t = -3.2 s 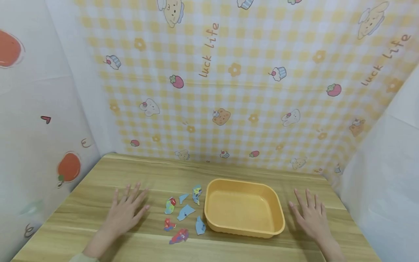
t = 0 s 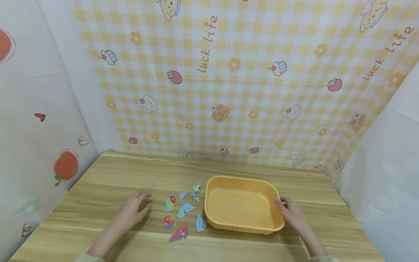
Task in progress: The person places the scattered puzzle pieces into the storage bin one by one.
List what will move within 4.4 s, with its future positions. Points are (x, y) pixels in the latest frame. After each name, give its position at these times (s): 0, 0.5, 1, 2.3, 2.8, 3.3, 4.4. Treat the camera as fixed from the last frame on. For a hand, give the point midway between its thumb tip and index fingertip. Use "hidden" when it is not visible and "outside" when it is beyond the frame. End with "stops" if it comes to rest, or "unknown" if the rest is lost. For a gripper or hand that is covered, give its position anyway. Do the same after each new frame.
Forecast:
left hand: (147, 202) (151, 203) (159, 199) (185, 188) (191, 188) (193, 191) (192, 193)

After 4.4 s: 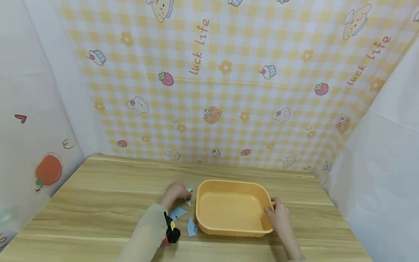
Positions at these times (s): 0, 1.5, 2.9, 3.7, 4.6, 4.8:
blue and yellow patterned puzzle piece: (189, 193) (186, 185) (193, 169) (207, 170) (222, 173) (226, 174)
left hand: (184, 196) (183, 184) (190, 167) (203, 169) (220, 170) (223, 171)

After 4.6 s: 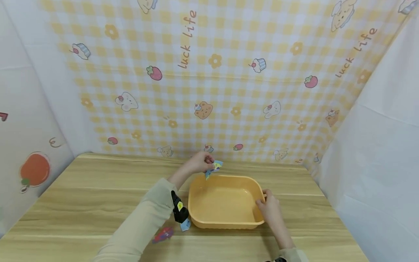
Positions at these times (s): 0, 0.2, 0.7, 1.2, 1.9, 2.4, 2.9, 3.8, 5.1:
blue and yellow patterned puzzle piece: (214, 168) (218, 169) (231, 175) (237, 183) (240, 193) stops
left hand: (212, 166) (215, 167) (228, 173) (233, 182) (235, 191) (238, 192) (238, 193) (237, 188) (202, 173)

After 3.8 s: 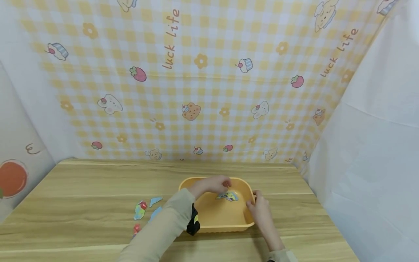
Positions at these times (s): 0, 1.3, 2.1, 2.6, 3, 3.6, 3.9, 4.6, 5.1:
left hand: (227, 190) (190, 176) (169, 178) (159, 184) (153, 191) (153, 197) (153, 200) (153, 203) (153, 203)

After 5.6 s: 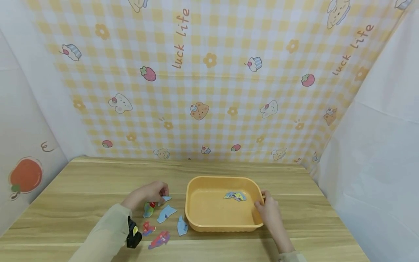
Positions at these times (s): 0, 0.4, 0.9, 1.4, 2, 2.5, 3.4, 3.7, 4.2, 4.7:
small light blue triangular puzzle piece: (166, 198) (167, 197) (168, 194) (173, 188) (180, 181) (186, 179) (204, 182) (209, 185) (213, 189) (215, 192)
left hand: (162, 202) (163, 201) (164, 195) (170, 190) (177, 183) (184, 180) (202, 184) (207, 188) (211, 190) (214, 192)

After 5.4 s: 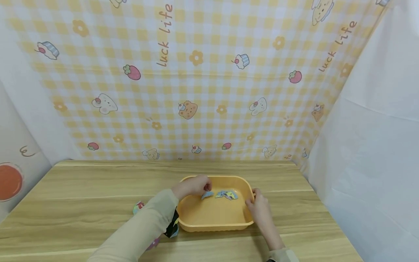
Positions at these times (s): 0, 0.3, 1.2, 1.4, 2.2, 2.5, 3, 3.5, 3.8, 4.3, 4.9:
left hand: (204, 194) (204, 193) (198, 192) (196, 190) (183, 179) (176, 176) (160, 182) (147, 191) (139, 199) (136, 207) (135, 211)

